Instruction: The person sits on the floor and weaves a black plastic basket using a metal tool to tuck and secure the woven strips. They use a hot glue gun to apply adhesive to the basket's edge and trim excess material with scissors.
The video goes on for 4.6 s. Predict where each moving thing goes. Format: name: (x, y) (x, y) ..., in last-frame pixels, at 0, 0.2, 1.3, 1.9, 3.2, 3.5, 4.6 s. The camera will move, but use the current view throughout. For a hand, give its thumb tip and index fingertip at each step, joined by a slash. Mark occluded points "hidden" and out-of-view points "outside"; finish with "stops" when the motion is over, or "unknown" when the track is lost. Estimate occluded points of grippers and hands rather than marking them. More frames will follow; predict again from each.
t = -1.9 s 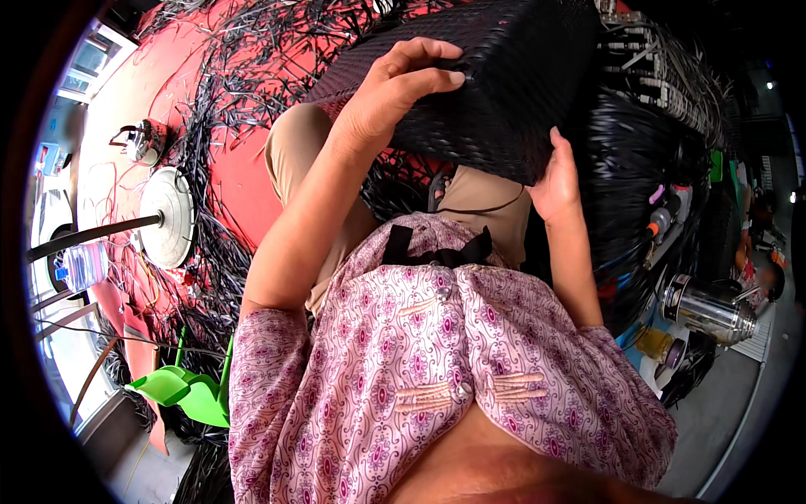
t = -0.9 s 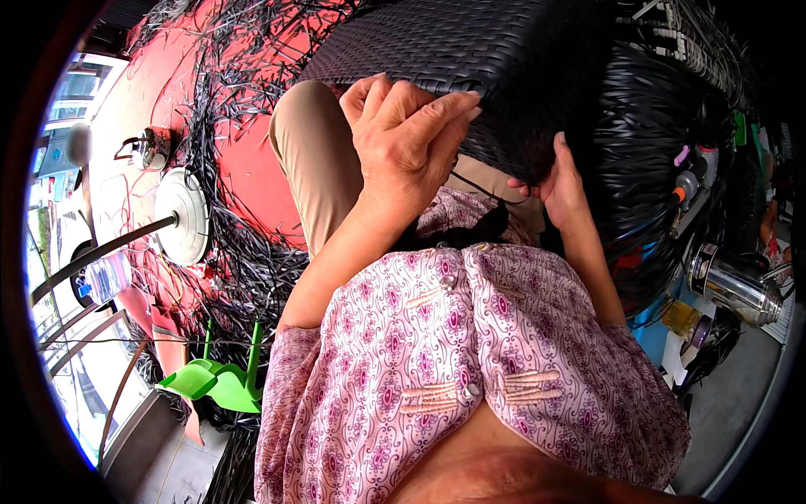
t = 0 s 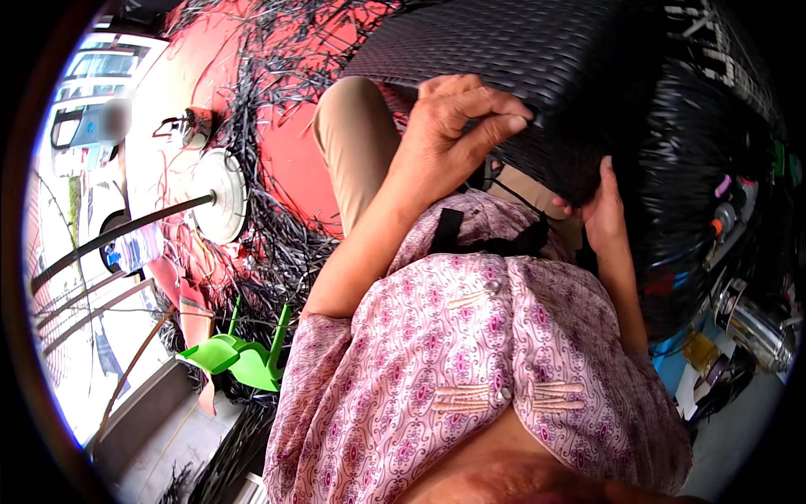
black woven plastic basket: (535, 78) (524, 74) (551, 72) (568, 65) (559, 112) (566, 120) (570, 111)
left hand: (518, 124)/(520, 114) (497, 115)/(499, 112) (510, 119)/(510, 115) (523, 121)/(516, 116) (473, 100)/(460, 84) (476, 108)/(468, 93) (511, 129)/(518, 109)
right hand: (610, 157)/(568, 160) (612, 159)/(571, 162) (593, 144)/(552, 142) (589, 145)/(548, 163) unknown

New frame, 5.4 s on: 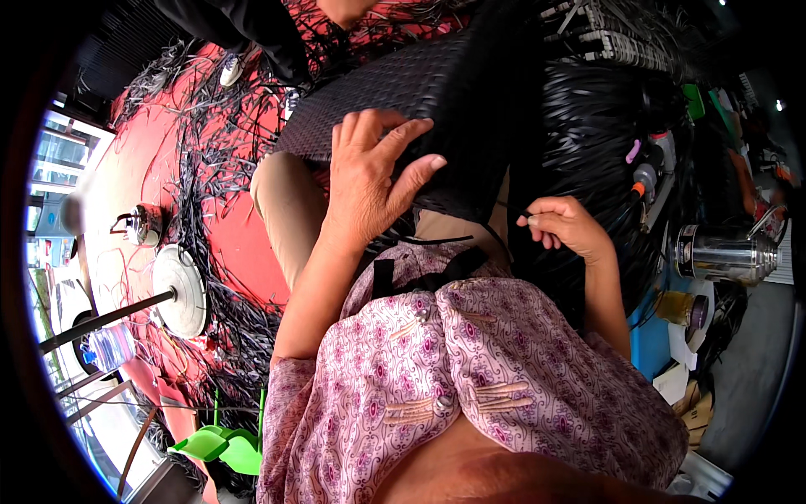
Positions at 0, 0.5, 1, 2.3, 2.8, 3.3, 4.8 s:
black woven plastic basket: (447, 111) (446, 109) (445, 116) (447, 120) (420, 115) (449, 123) (449, 133)
black plastic weaving strip: (460, 237) (431, 212) (430, 215) hidden hidden hidden hidden
left hand: (435, 159)/(422, 126) (442, 57)/(463, 48) (434, 65)/(465, 53) (446, 51)/(471, 47) (470, 38)/(464, 31) (498, 79)/(479, 54) (436, 202)/(395, 122)
right hand: (530, 216)/(524, 224) (498, 211)/(490, 220) (498, 208)/(491, 218) (496, 204)/(493, 214) (485, 194)/(479, 201) (483, 195)/(477, 201) (492, 199)/(482, 206)

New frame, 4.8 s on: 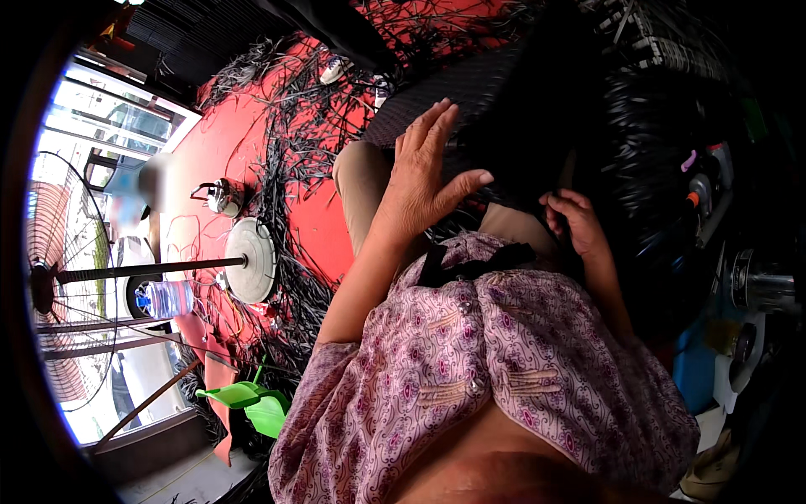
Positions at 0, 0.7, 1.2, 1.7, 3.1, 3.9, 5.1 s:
black woven plastic basket: (497, 116) (507, 111) (487, 119) (500, 106) (504, 101) (499, 102) (526, 112)
left hand: (487, 178)/(454, 107) (524, 149)/(487, 77) (508, 203)/(498, 152) (526, 145)/(487, 85) (510, 127)/(506, 101) (527, 120)/(486, 74) (528, 92)/(512, 56)

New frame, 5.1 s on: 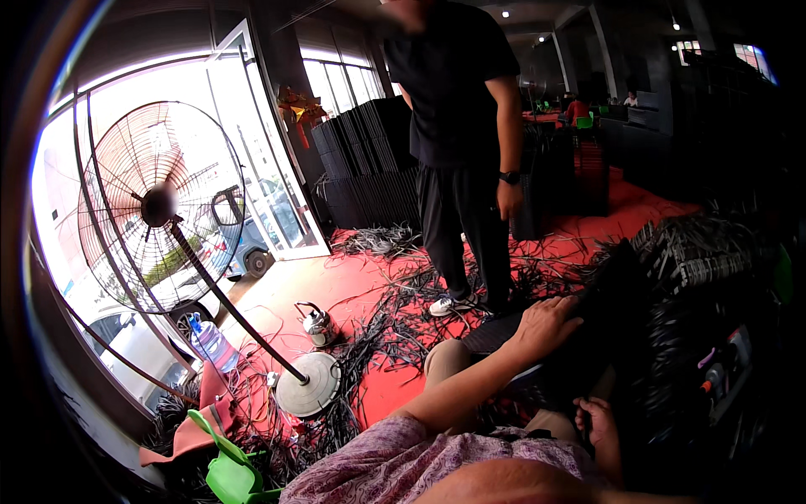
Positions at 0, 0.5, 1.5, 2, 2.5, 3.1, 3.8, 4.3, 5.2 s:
black woven plastic basket: (577, 338) (571, 334) (561, 341) (561, 341) (561, 341) (507, 311) (484, 281) stops
black plastic weaving strip: (535, 369) (530, 371) (536, 397) (539, 412) (548, 432) (573, 391) (558, 383) (553, 373) (552, 382)
left hand: (577, 321)/(572, 297) (521, 318)/(514, 317) (554, 427)/(557, 419) (498, 395)/(495, 396) (539, 429)/(542, 420) (473, 259)/(483, 260) (433, 237)/(443, 238) (449, 260)/(462, 266) (443, 246)/(455, 255)
right hand: (582, 401)/(577, 405) (583, 401)/(577, 404) (581, 426)/(572, 436) (593, 446)/(594, 442) (558, 435)/(555, 422) (600, 374)/(593, 376) (574, 355)/(570, 357) (560, 355)/(555, 358) (548, 358)/(544, 361)

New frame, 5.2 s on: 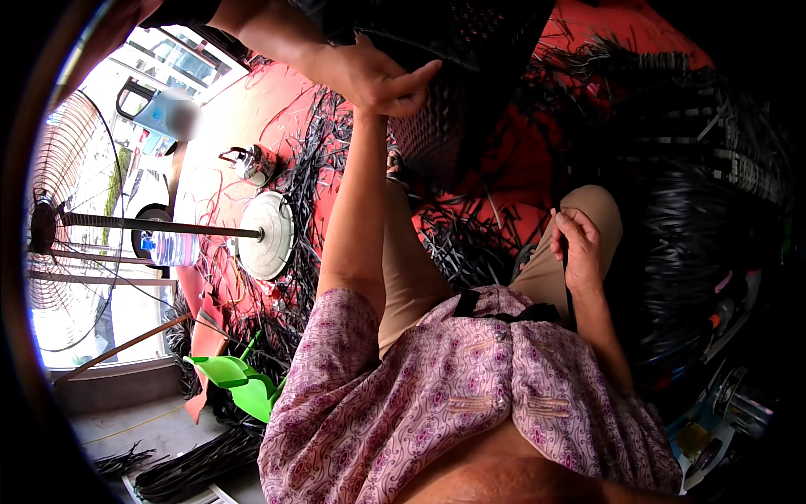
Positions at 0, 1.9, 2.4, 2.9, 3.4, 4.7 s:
black woven plastic basket: (460, 73) (570, 129) (573, 153) (534, 164) stops
black plastic weaving strip: (564, 252) (572, 245) (682, 204) (551, 283) (575, 391) (608, 339)
pink-handled scissors: (725, 278) (725, 278) (725, 278) (725, 278) (725, 278) (747, 289)
left hand: (373, 33)/(397, 43) (458, 84)/(489, 90) (419, 149)/(455, 130) (187, 94)/(190, 78) (639, 336)/(656, 307) (624, 328)/(634, 333)
right hand: (561, 214)/(553, 215) (636, 173)/(630, 152) (650, 240)/(636, 230) (682, 292)/(673, 285) (636, 340)/(628, 339) (740, 289)/(746, 290)

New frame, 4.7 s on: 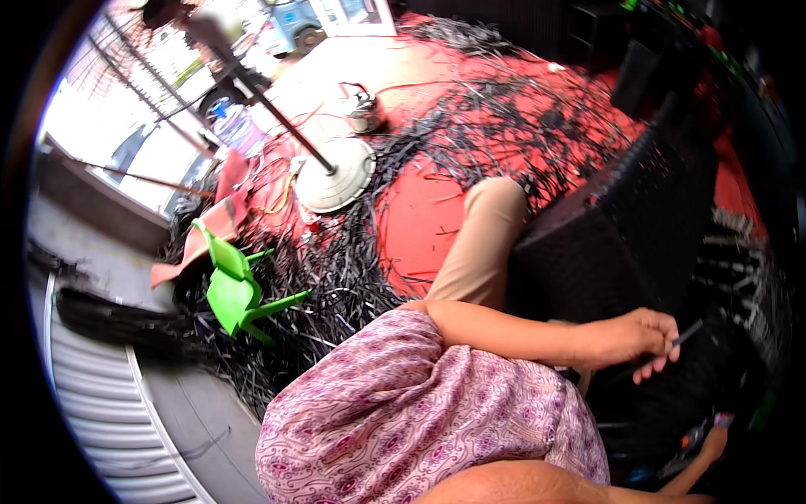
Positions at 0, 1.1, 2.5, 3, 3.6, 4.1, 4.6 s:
black plastic weaving strip: (649, 355) (645, 363) (627, 394) (624, 393) (619, 394) (632, 403) (644, 402)
pink-handled scissors: (723, 420) hidden (653, 397) (639, 392) (628, 400) (746, 412) (726, 390)
left hand: (664, 348)/(669, 354) (671, 350)/(669, 361) (664, 371)/(659, 374) (661, 371)/(657, 374) (655, 375)/(650, 378) (655, 378)/(652, 378) (647, 406)/(640, 406)

